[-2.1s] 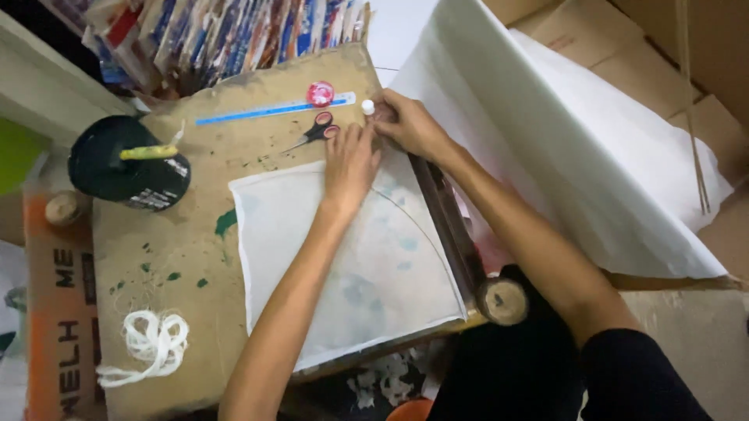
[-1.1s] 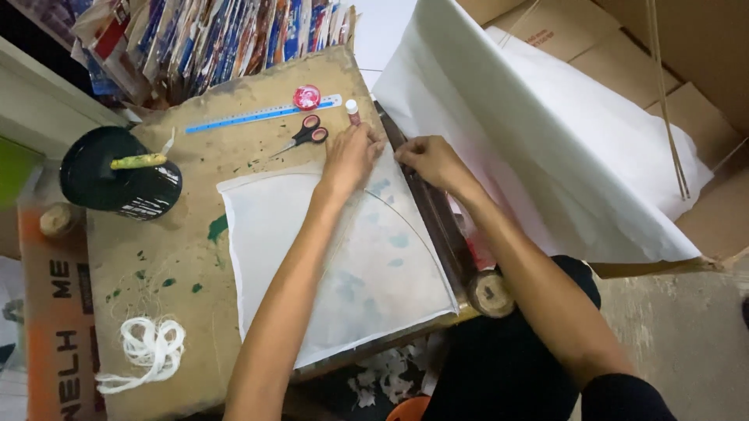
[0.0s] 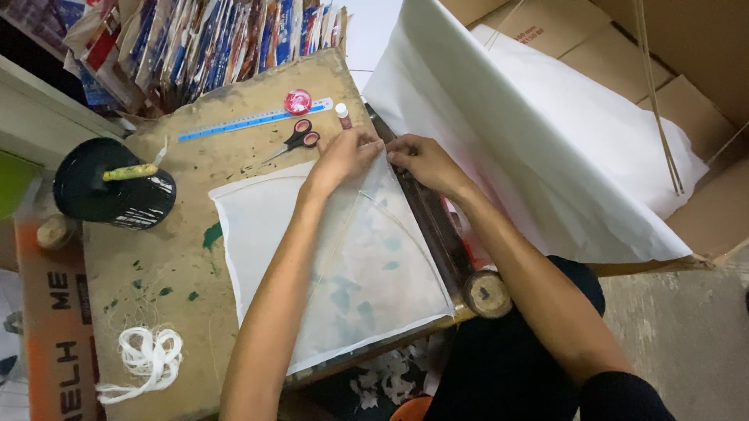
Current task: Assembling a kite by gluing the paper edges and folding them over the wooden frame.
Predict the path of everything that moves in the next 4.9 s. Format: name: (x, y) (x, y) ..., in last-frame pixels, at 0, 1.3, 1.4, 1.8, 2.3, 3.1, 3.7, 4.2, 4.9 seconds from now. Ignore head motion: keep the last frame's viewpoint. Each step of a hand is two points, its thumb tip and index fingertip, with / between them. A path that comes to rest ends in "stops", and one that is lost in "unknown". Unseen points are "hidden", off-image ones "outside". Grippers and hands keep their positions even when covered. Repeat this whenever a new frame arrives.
left hand: (377, 148)/(376, 147) (379, 150)/(378, 149) (380, 149)/(381, 148) (378, 148)/(379, 145) (380, 150)/(385, 143) (384, 153)/(384, 146) (384, 159)/(386, 147) (381, 155)/(386, 146) (394, 168)/(391, 164)
right hand: (390, 159)/(390, 151) (395, 178)/(396, 184) (397, 180)/(396, 184) (395, 174)/(394, 173) (391, 177)/(395, 165) (387, 181)/(384, 175) (387, 183)/(385, 174) (398, 197)/(399, 187) (397, 195)/(397, 186)

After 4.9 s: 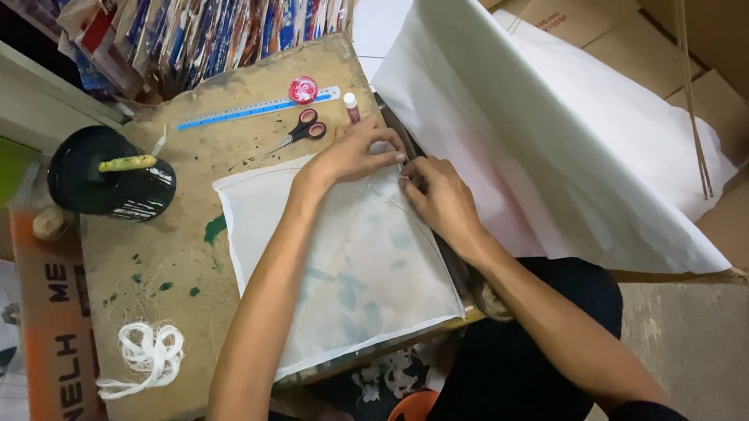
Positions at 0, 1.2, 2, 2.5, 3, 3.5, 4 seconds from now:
left hand: (401, 158)/(398, 154) (395, 166)/(396, 164) (399, 162)/(391, 161) (393, 160)/(391, 160) (399, 163)/(393, 163) (399, 173)/(400, 172) (402, 176)/(400, 176)
right hand: (405, 186)/(404, 177) (406, 173)/(406, 181) (415, 198)/(420, 194) (420, 200)/(417, 196) (423, 211)/(423, 201) stops

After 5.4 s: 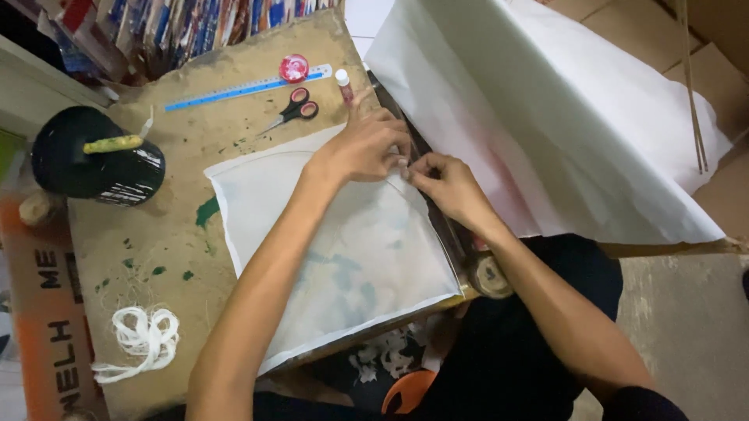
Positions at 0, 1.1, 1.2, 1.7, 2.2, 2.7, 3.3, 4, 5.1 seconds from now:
left hand: (399, 161)/(397, 162) (402, 174)/(399, 174) (402, 175)/(396, 174) (404, 176)/(394, 174) (409, 182)/(396, 178) (407, 179)/(396, 179) (401, 183)/(396, 178) (415, 199)/(406, 195) (411, 195)/(401, 192)
right hand: (410, 181)/(411, 178) (426, 212)/(425, 206) (426, 217)/(425, 209) (417, 198)/(417, 203) (428, 214)/(426, 215) (429, 224)/(430, 219) (429, 224)/(427, 218) (431, 227)/(426, 216) (435, 214)/(428, 211)

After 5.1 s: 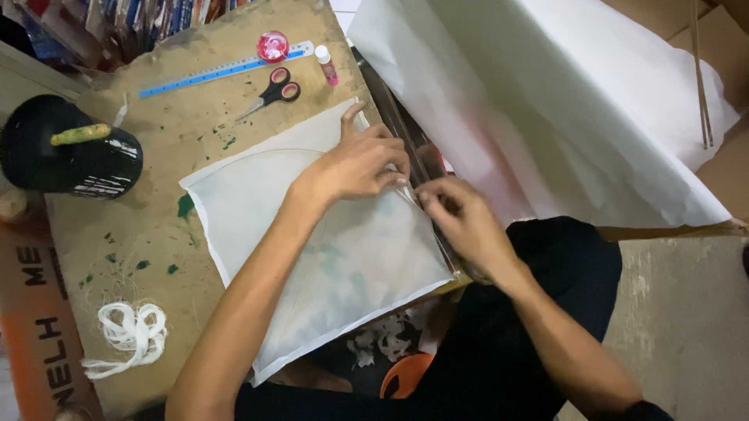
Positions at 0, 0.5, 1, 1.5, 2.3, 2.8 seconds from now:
white paper kite with wooden frame: (320, 237) (319, 238) (316, 231) (316, 236) (306, 249) (313, 266)
left hand: (402, 182)/(392, 179) (403, 182)/(392, 179) (391, 179)/(395, 177) (411, 209)/(401, 199) (399, 221)/(391, 215) (389, 210)/(392, 211)
right hand: (426, 202)/(419, 199) (415, 204)/(416, 203) (437, 223)/(429, 222) (429, 231)/(431, 223) (431, 241)/(426, 233) (436, 236)/(431, 229)

